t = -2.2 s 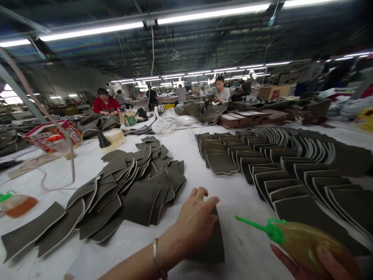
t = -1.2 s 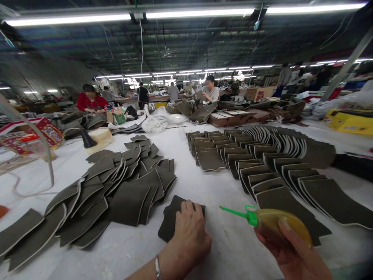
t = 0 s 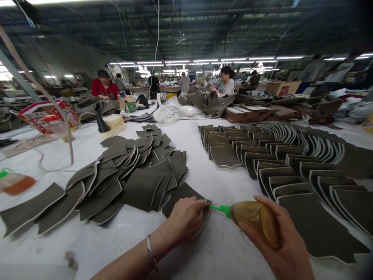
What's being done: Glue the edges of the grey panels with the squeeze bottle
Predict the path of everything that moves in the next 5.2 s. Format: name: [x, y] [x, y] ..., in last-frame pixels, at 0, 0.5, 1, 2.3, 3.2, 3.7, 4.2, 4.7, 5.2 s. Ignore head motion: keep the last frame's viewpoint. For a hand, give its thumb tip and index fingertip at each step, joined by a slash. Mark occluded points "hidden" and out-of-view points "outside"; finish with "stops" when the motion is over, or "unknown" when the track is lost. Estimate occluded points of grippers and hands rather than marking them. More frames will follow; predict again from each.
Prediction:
amber squeeze bottle with green nozzle: [254, 219] [251, 217] [253, 219] [251, 229] [249, 245] [252, 241] [257, 229] [253, 238] [250, 238]
right hand: [246, 219]/[256, 200] [242, 219]/[252, 200] [246, 218]/[256, 202] [250, 224]/[254, 208] [249, 243]/[251, 225] [250, 240]/[254, 222] [252, 230]/[260, 215] [252, 233]/[257, 215] [247, 238]/[251, 219]

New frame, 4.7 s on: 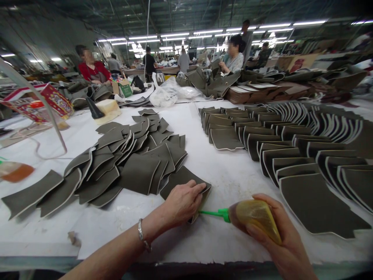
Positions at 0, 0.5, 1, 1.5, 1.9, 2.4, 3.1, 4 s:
amber squeeze bottle with green nozzle: [252, 218] [249, 218] [252, 211] [249, 221] [247, 224] [255, 196] [256, 197] [252, 211]
right hand: [252, 213]/[258, 196] [246, 218]/[251, 199] [247, 213]/[256, 196] [247, 223]/[253, 205] [245, 225]/[250, 206] [252, 199]/[261, 182] [253, 199]/[261, 183] [252, 209]/[252, 193]

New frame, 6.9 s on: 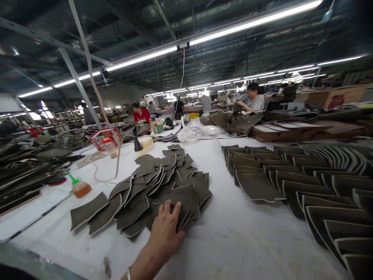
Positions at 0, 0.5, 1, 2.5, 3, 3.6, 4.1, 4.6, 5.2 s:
amber squeeze bottle with green nozzle: hidden hidden hidden outside outside outside [322, 272] [291, 257] [299, 256]
grey panel: [169, 208] [164, 208] [238, 269] [242, 260] [228, 238] [223, 231] [220, 232] stops
left hand: [178, 232]/[179, 204] [160, 206]/[168, 195] [214, 253]/[207, 222] outside [240, 262]/[241, 254] [232, 241]/[236, 241] [235, 237]/[243, 243] stops

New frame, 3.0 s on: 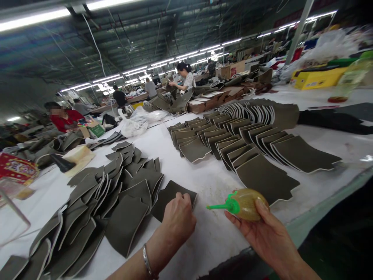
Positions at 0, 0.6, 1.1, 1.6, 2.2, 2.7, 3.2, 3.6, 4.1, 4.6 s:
amber squeeze bottle with green nozzle: [247, 205] [245, 198] [220, 188] [205, 191] [211, 187] [214, 185] [217, 199] [216, 201] [217, 207] [219, 196]
left hand: [186, 214]/[187, 207] [179, 203]/[183, 200] [180, 199]/[187, 199] [179, 201]/[189, 195] [179, 201]/[188, 196] [180, 201]/[188, 196] [181, 201]/[188, 195] stops
right hand: [255, 199]/[245, 193] [248, 196]/[241, 189] [214, 192]/[220, 173] [199, 197]/[202, 177] [204, 190]/[209, 173] [210, 189]/[213, 175] [213, 198]/[214, 182] [213, 204]/[215, 188] [214, 206]/[216, 190] [215, 198]/[218, 184]

